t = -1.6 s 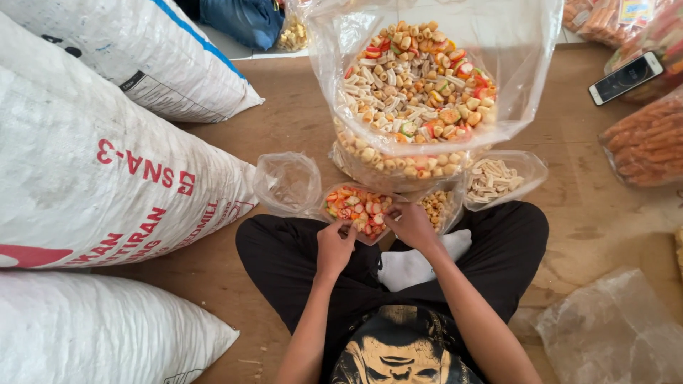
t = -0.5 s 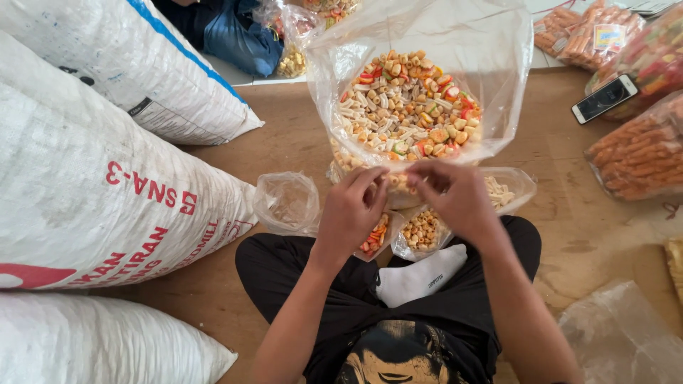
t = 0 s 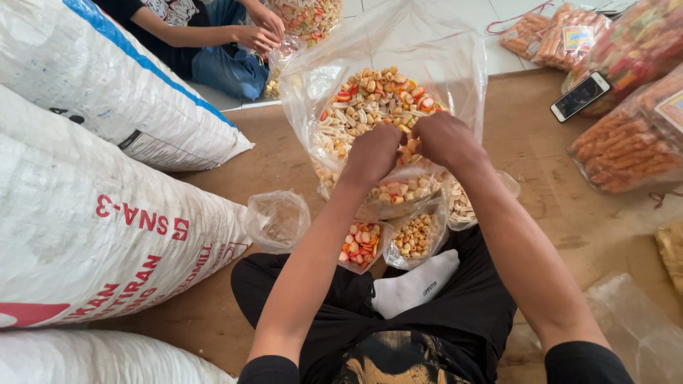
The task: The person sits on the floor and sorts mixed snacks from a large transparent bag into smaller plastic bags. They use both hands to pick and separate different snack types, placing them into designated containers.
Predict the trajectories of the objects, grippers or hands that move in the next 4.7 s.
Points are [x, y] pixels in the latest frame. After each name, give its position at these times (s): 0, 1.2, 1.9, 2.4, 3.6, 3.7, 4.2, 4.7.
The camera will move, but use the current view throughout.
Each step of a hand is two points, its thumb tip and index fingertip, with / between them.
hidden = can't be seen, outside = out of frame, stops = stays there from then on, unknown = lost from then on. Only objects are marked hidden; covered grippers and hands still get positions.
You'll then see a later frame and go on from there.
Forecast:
yellow-orange snack piece: hidden [408, 130] [371, 198] hidden hidden hidden hidden hidden
left hand: [399, 156]/[403, 150] [405, 158]/[407, 151] [335, 206]/[334, 200] [334, 251]/[334, 246] [330, 243]/[330, 239] [329, 236]/[329, 232] [377, 158]/[379, 151] [390, 150]/[390, 151]
right hand: [417, 153]/[413, 146] [417, 136]/[418, 133] [378, 209]/[378, 198] [357, 260]/[356, 255] [354, 251]/[352, 240] [354, 256]/[350, 244] [400, 161]/[395, 149] [396, 154]/[397, 149]

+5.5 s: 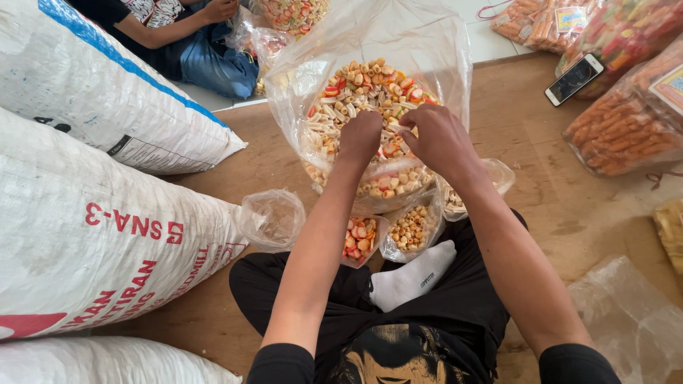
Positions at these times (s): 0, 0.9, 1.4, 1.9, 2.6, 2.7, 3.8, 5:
pale ridged snack stick: [399, 128] [403, 210] [434, 216] [477, 211] hidden hidden hidden hidden
left hand: [372, 134]/[374, 132] [383, 217]/[384, 211] [416, 236]/[414, 226] [447, 222]/[445, 219] [458, 214]/[461, 205] [470, 213]/[473, 206] [358, 100]/[355, 100] [409, 163]/[400, 147]
right hand: [403, 134]/[403, 128] [408, 219]/[407, 210] [439, 223]/[439, 216] [479, 218]/[481, 212] [482, 191]/[482, 187] [487, 181]/[485, 175] [408, 99]/[406, 100] [419, 158]/[426, 144]

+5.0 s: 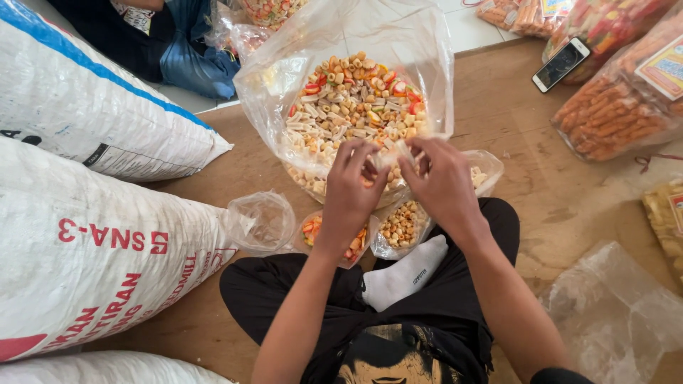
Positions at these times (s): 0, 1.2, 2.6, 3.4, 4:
pale ridged snack stick: [403, 150] [475, 185] hidden hidden hidden
left hand: [390, 166]/[381, 149] [453, 200]/[454, 183] [320, 107]/[322, 100] [318, 111]/[321, 112] [335, 111]/[329, 115]
right hand: [401, 159]/[408, 144] [469, 190]/[479, 181] [341, 94]/[339, 91] [360, 104]/[355, 100] [364, 117]/[361, 106]

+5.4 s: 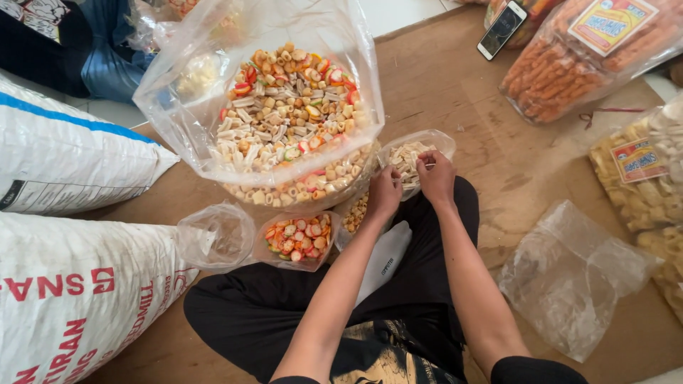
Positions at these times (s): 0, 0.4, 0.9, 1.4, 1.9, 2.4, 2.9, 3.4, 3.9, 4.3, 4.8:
round orange snack piece: hidden hidden hidden hidden hidden hidden hidden hidden [281, 91] [258, 217] hidden
left hand: [397, 182]/[398, 179] [409, 183]/[414, 175] [328, 126]/[338, 117] [279, 116]/[280, 111] [271, 89]/[275, 81] [277, 61]/[279, 53] [270, 67]/[279, 52] [277, 64]/[286, 62] [290, 94]/[280, 87] [260, 222]/[253, 211] [284, 242]/[283, 235]
right hand: [419, 162]/[420, 158] [425, 149]/[425, 144] [329, 97]/[329, 92] [326, 102]/[329, 99] [322, 109]/[325, 106] [324, 107]/[321, 116] [323, 107]/[320, 117] [317, 107]/[319, 115] [297, 102]/[296, 94] [278, 208]/[276, 201] [293, 240]/[289, 238]

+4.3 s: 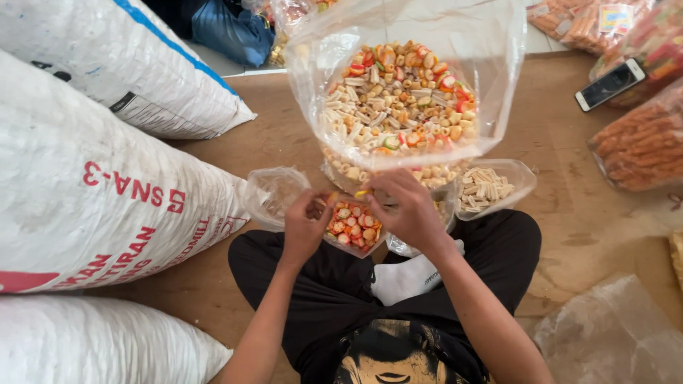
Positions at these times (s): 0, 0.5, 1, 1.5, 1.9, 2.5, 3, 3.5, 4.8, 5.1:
left hand: [333, 203]/[329, 192] [336, 229]/[338, 222] [344, 212]/[345, 202] [376, 105]/[382, 97] [373, 60]/[380, 57] [376, 56]/[382, 57] [381, 55]/[383, 59] [369, 56]/[376, 61] [329, 241]/[330, 231] [332, 236]/[335, 227]
right hand: [364, 196]/[365, 189] [351, 231]/[348, 227] [355, 226]/[348, 212] [402, 107]/[405, 93] [426, 62]/[420, 67] [401, 65]/[395, 60] [405, 61]/[404, 59] [411, 63]/[409, 62] [358, 234]/[355, 228] [358, 231]/[355, 224]

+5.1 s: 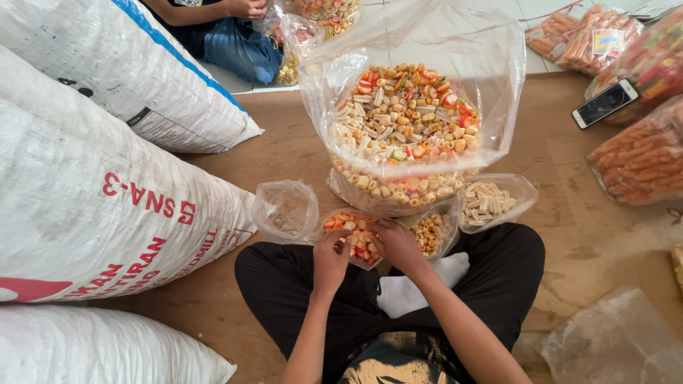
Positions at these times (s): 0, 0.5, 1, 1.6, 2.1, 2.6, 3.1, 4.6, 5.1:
left hand: [348, 242]/[351, 233] [350, 237]/[353, 227] [388, 145]/[394, 134] [386, 108]/[384, 100] [384, 94]/[384, 98] [394, 95]/[396, 92] [425, 247]/[427, 239] [393, 112]/[399, 104] [395, 109]/[398, 114]
right hand: [372, 237]/[369, 230] [376, 237]/[370, 228] [408, 130]/[406, 118] [402, 106]/[396, 102] [406, 111]/[405, 104] [438, 183]/[436, 173] [423, 228]/[424, 220] [400, 126]/[405, 122] [428, 128]/[430, 122]

